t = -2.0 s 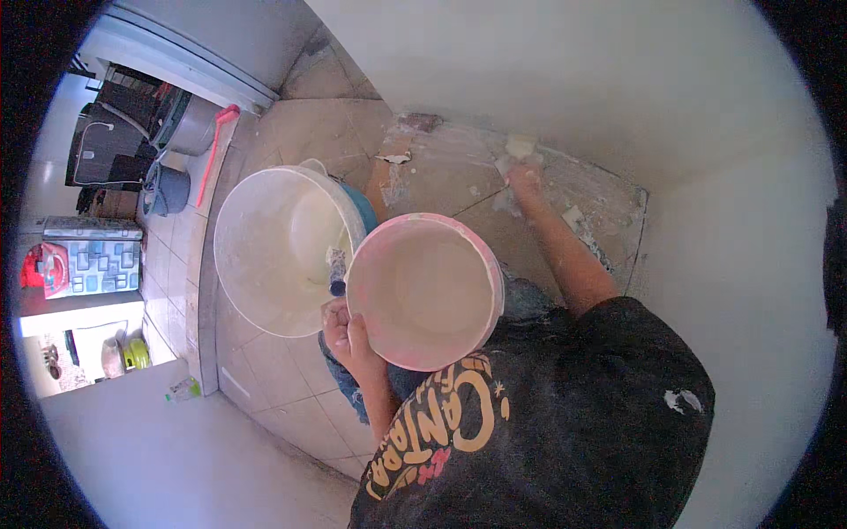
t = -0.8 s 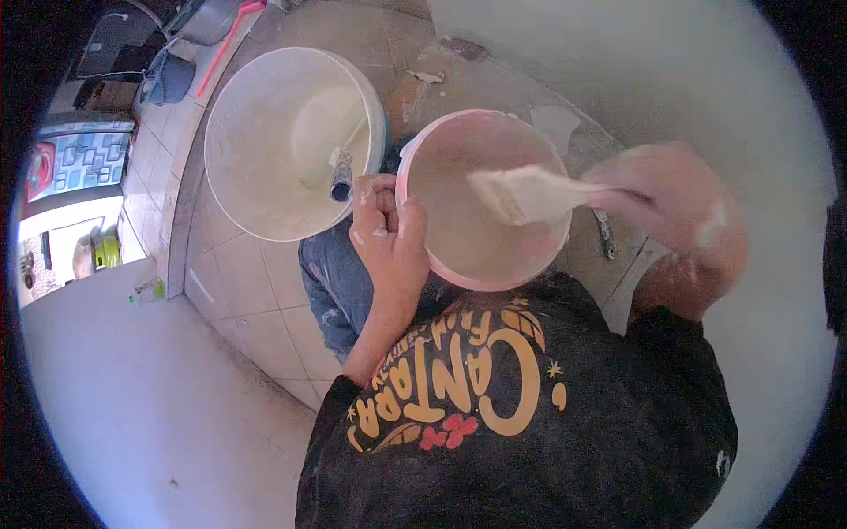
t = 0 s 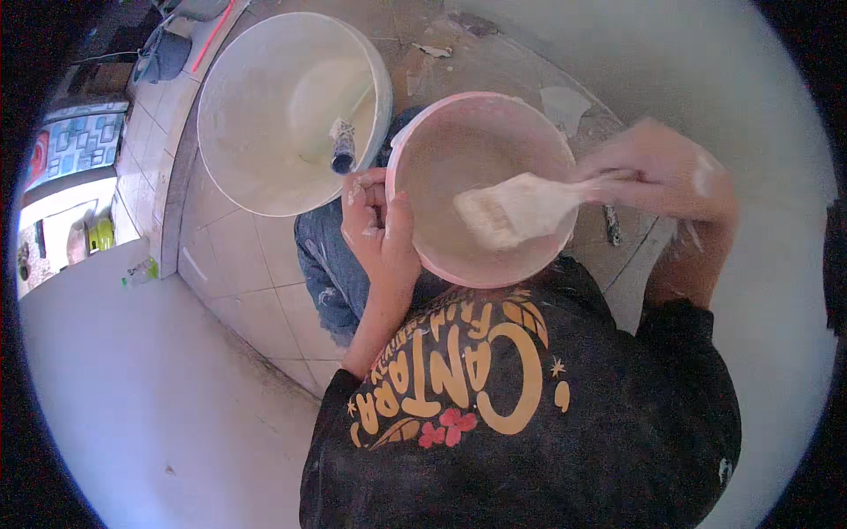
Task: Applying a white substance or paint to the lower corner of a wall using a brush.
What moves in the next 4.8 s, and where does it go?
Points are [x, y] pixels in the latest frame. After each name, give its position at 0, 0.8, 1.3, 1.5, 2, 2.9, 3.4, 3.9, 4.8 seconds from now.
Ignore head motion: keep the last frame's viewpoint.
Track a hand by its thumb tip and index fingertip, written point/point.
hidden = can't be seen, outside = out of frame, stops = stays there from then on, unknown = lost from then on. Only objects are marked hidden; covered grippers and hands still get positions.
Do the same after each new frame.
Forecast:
small pink bucket with blue label: [482, 189] [477, 185] [482, 183] [481, 184] [484, 181] [473, 187] [400, 225] [395, 228] [386, 231]
paintbrush: [536, 205] [566, 186] [559, 180] [562, 180] [588, 176] [611, 144] [520, 79] [542, 72] [524, 80]
left hand: [396, 193]/[387, 177] [400, 183]/[393, 168] [402, 182]/[396, 170] [404, 183]/[398, 169] [406, 179]/[395, 168] [387, 189]/[384, 179] [327, 275]/[327, 258] [325, 269]/[322, 257] [321, 275]/[313, 262]
right hand: [597, 201]/[584, 186] [633, 194]/[622, 185] [612, 216]/[612, 203] [617, 211]/[606, 185] [651, 213]/[629, 182] [673, 175]/[637, 160] [533, 105]/[520, 108] [529, 75]/[522, 76] [523, 92]/[513, 100]

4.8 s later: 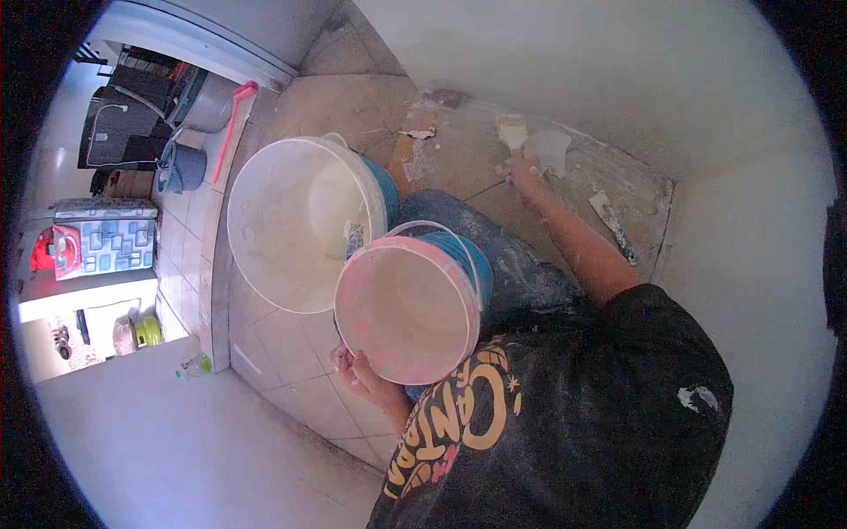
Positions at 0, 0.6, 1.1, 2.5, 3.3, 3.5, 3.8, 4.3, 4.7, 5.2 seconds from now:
paintbrush: [513, 136] [518, 121] [502, 105] [547, 153] [576, 143] [578, 123] [669, 196] [663, 161] [586, 127] [590, 124]
right hand: [515, 148]/[510, 157] [498, 132]/[499, 136] [490, 113]/[490, 116] [535, 164]/[537, 165] [564, 153]/[564, 153] [575, 146]/[576, 149] [636, 199]/[644, 195] [640, 179]/[645, 179] [589, 167]/[601, 160] [605, 169]/[614, 165]

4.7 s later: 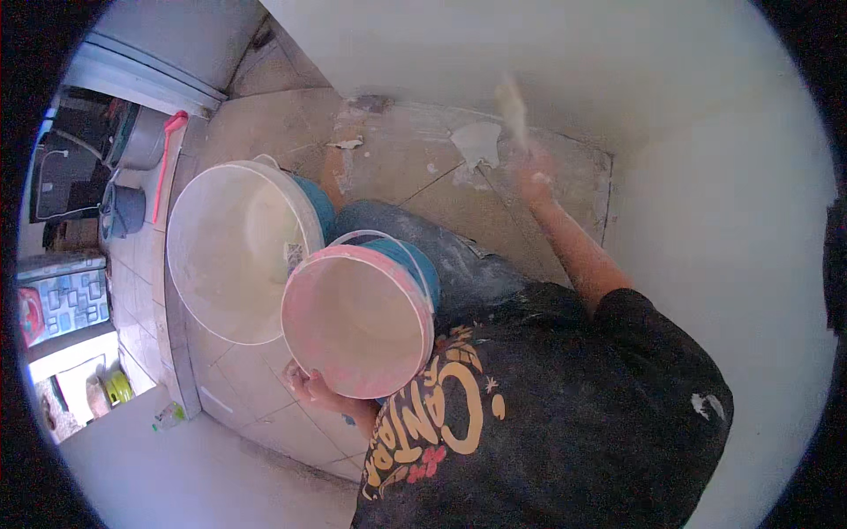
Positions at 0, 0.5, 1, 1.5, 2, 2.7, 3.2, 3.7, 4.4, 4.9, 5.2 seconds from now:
small pink bucket with blue label: [360, 319] [360, 310] [366, 306] [385, 287] [388, 267] [388, 255] [380, 265] [381, 264] [389, 257] [435, 226] [415, 219]
paintbrush: [515, 114] [518, 110] [604, 157] [431, 244] [466, 239] [610, 148] [578, 125] [548, 112] [578, 111] [751, 92] hidden
left hand: [314, 367]/[305, 355] [310, 356]/[308, 346] [315, 348]/[305, 347] [330, 325]/[318, 322] [333, 290]/[321, 290] [315, 281]/[311, 274] [305, 299]/[303, 291] [306, 296]/[305, 289] [316, 288]/[311, 277] [393, 228]/[366, 169] [342, 226]/[331, 177]
right hand: [522, 152]/[533, 144] [537, 152]/[546, 146] [594, 176]/[598, 171] [495, 227]/[475, 210] [523, 228]/[505, 215] [593, 159]/[600, 157] [570, 148]/[573, 143] [554, 146]/[561, 140] [577, 137]/[582, 132] [734, 122]/[736, 117] unknown

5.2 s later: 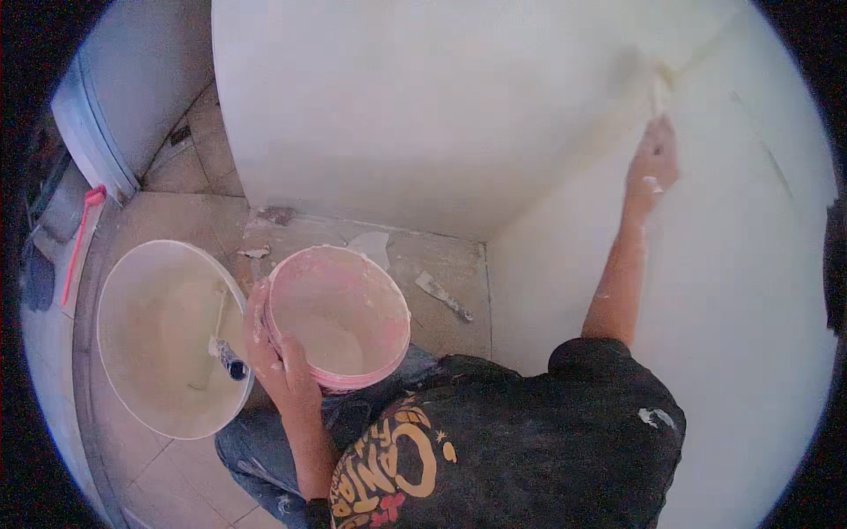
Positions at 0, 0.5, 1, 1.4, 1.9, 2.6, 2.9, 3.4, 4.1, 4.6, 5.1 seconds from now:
small pink bucket with blue label: [337, 319] [341, 326] [342, 330] [338, 329] [344, 330] [342, 337] [337, 328] [339, 345] [340, 338] [337, 337] [338, 329]
paintbrush: [658, 95] [623, 100] [531, 166] [614, 118] [653, 121] [733, 148] [595, 111] [513, 193] [387, 318] [433, 270] [452, 291]
left hand: [286, 326]/[267, 288] [293, 346]/[274, 306] [291, 350]/[272, 310] [288, 350]/[267, 310] [290, 350]/[271, 310] [285, 359]/[266, 317] [287, 349]/[271, 305] [304, 343]/[274, 302] [304, 341]/[280, 307] [304, 339]/[282, 300] [304, 327]/[286, 290]
right hand: [644, 136]/[655, 123] [605, 148]/[615, 128] [551, 198]/[550, 181] [610, 150]/[616, 136] [646, 154]/[653, 151] [698, 164]/[717, 163] [624, 159]/[617, 144] [338, 320]/[325, 311] [436, 308]/[412, 294] [485, 277]/[467, 253] [508, 295]/[479, 272]

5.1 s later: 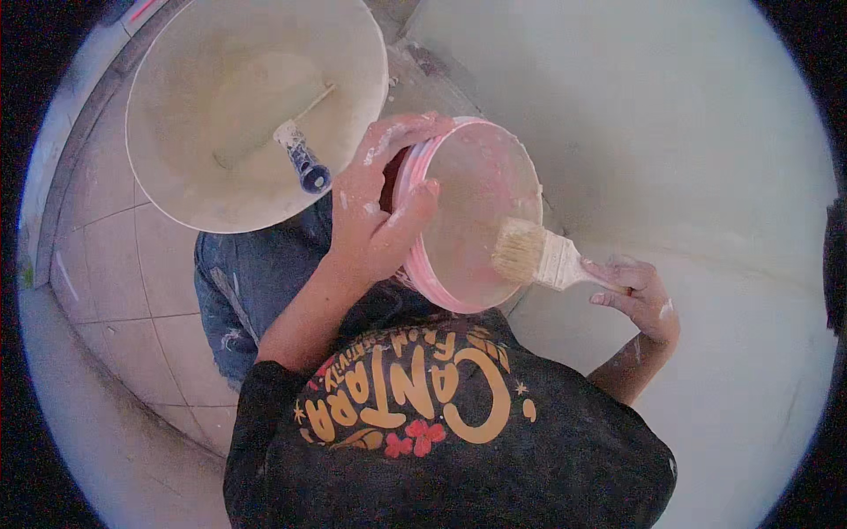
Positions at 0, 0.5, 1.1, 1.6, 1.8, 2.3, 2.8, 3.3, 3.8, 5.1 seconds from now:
small pink bucket with blue label: [468, 214] [459, 218] [467, 220] [446, 188] [444, 191] [441, 195] [436, 194] [438, 199] [437, 199] [437, 208]
paintbrush: [551, 259] [608, 212] [467, 63] [424, 46] [465, 59] [445, 70] [459, 82] [497, 122] [490, 99] [479, 76]
left hand: [435, 182]/[439, 129] [416, 193]/[427, 136] [416, 197]/[424, 138] [403, 174]/[402, 122] [408, 178]/[408, 127] [414, 184]/[411, 132] [407, 179]/[409, 133] [409, 185]/[408, 133] [408, 186]/[413, 135] [432, 189]/[426, 130]
right hand: [593, 303]/[586, 264] [621, 257]/[604, 236] [466, 91]/[471, 98] [418, 71]/[430, 60] [452, 93]/[462, 96] [461, 106]/[463, 113] [457, 100]/[461, 109] [501, 128]/[503, 130] [498, 108]/[502, 102] [479, 84]/[480, 78]

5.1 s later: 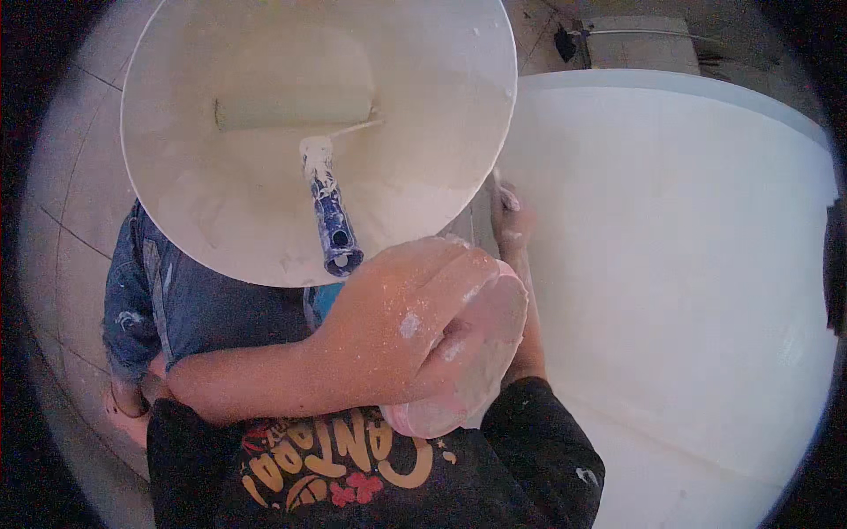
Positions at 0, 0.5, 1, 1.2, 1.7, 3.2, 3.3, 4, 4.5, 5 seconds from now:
small pink bucket with blue label: [459, 354] [473, 349] [477, 344] [477, 343] [474, 345] [478, 348] [477, 349] [480, 341] [477, 344] [462, 367]
paintbrush: [499, 183] [505, 196] [504, 185] [511, 174] hidden hidden hidden hidden [559, 235] [475, 298]
left hand: [458, 328]/[490, 271] [466, 327]/[502, 276] [483, 320]/[504, 270] [474, 313]/[500, 260] [467, 310]/[493, 260] [460, 307]/[486, 269] [461, 307]/[486, 269] [465, 299]/[480, 260] [449, 291]/[471, 260] [426, 300]/[444, 278]
right hand: [495, 190]/[497, 184] [495, 192]/[497, 183] [488, 175]/[492, 174] [496, 171]/[498, 169] [492, 157]/[498, 152] [490, 126]/[495, 132] [487, 130]/[492, 134] [484, 124]/[488, 121] [552, 253]/[554, 248] [471, 308]/[476, 303]

